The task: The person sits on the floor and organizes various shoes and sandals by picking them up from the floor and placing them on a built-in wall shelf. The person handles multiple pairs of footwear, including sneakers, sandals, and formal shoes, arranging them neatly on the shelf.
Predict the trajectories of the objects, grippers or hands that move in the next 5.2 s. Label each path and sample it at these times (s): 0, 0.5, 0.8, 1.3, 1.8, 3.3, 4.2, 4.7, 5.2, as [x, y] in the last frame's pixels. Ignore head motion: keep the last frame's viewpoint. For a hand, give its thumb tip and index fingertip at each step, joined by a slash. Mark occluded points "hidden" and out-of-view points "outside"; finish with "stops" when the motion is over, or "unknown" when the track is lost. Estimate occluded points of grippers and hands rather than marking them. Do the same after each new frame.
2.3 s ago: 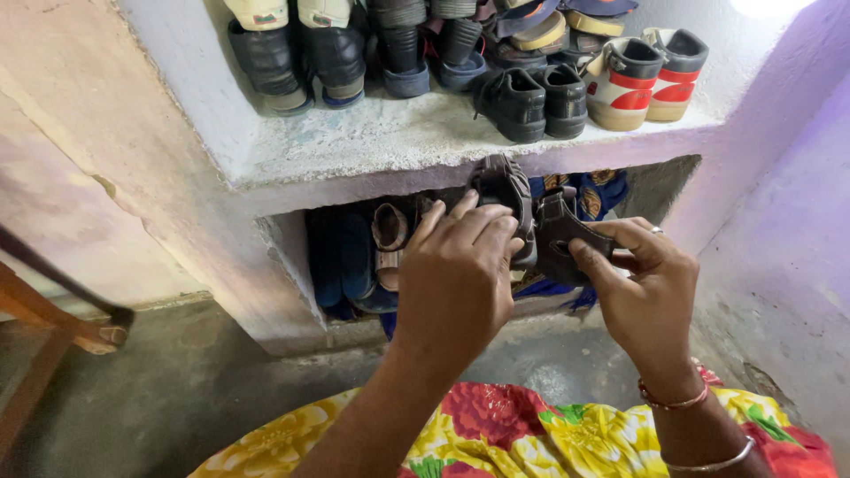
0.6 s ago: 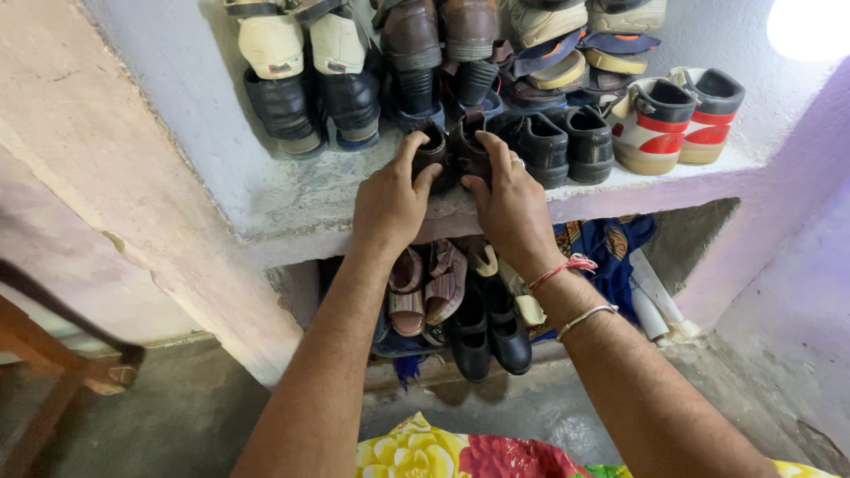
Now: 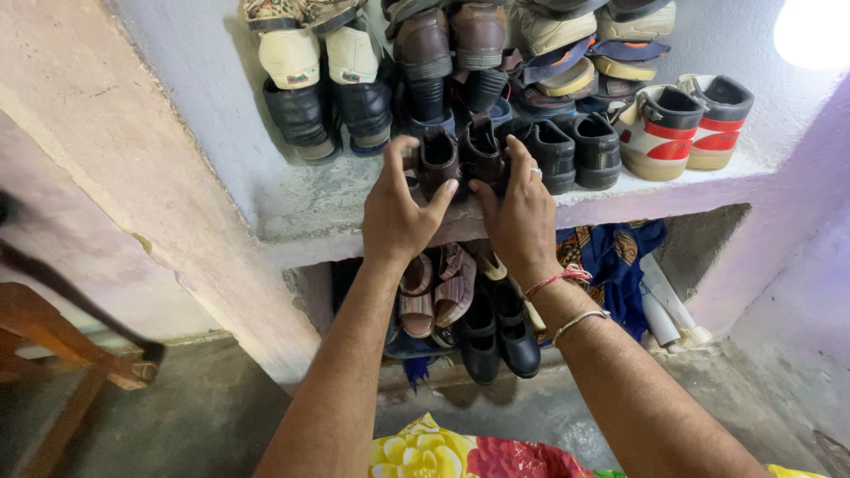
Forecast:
small black lace-up shoe: [549, 154] [549, 154] [535, 143] [538, 150] [551, 152] stops
left hand: [455, 181]/[412, 143] [470, 190]/[412, 148] [471, 191]/[421, 149] [469, 199]/[406, 149] [466, 200]/[408, 151] [429, 308]/[410, 264] [454, 367]/[433, 325] [457, 373]/[445, 338] [455, 374]/[445, 343]
right hand: [475, 182]/[513, 135] [496, 187]/[517, 139] [542, 182]/[543, 140] [548, 167]/[575, 126] [477, 188]/[481, 148] [534, 307]/[541, 253] [504, 351]/[500, 309] [506, 351]/[502, 307] [499, 347]/[498, 306]

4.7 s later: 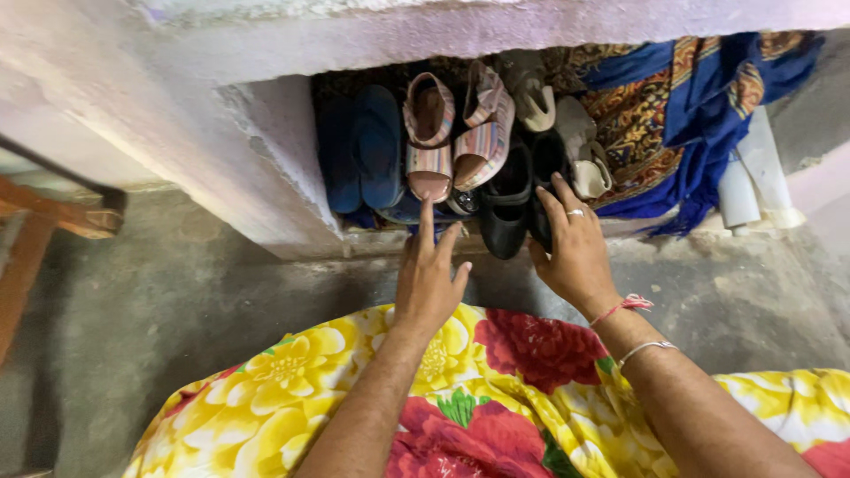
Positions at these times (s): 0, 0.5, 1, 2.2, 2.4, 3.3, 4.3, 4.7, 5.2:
pair of blue flip-flops: [361, 151] [361, 151] [361, 151] [322, 133] [320, 136] outside outside outside outside
left hand: [468, 267]/[457, 223] [466, 269]/[457, 229] [447, 247]/[438, 218] [313, 211]/[322, 212] [301, 208]/[314, 211] [154, 108]/[89, 55] outside outside outside
right hand: [535, 246]/[543, 187] [527, 239]/[537, 185] [517, 238]/[526, 192] [333, 156]/[343, 153] [331, 158]/[346, 155] outside outside outside outside

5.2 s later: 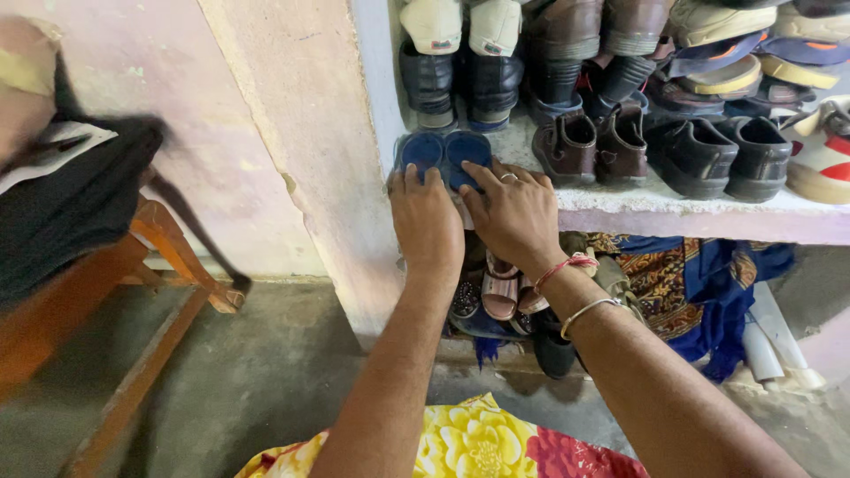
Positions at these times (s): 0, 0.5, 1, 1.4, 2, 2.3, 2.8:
small dark brown shoe: [566, 147] [566, 147] [531, 147] [525, 145] [531, 150] stops
small dark brown shoe: [622, 146] [622, 146] [581, 145] [573, 145] [581, 150] stops
left hand: [448, 191]/[432, 171] [555, 177]/[533, 126] [559, 172]/[539, 139] [556, 172]/[531, 128] [725, 175]/[720, 126] [711, 161]/[691, 143] [712, 170]/[696, 153]
right hand: [464, 189]/[469, 162] [606, 170]/[649, 126] [575, 173]/[602, 147] [565, 180]/[592, 136] [737, 184]/[783, 129] [740, 174]/[776, 146] [742, 177]/[778, 144]

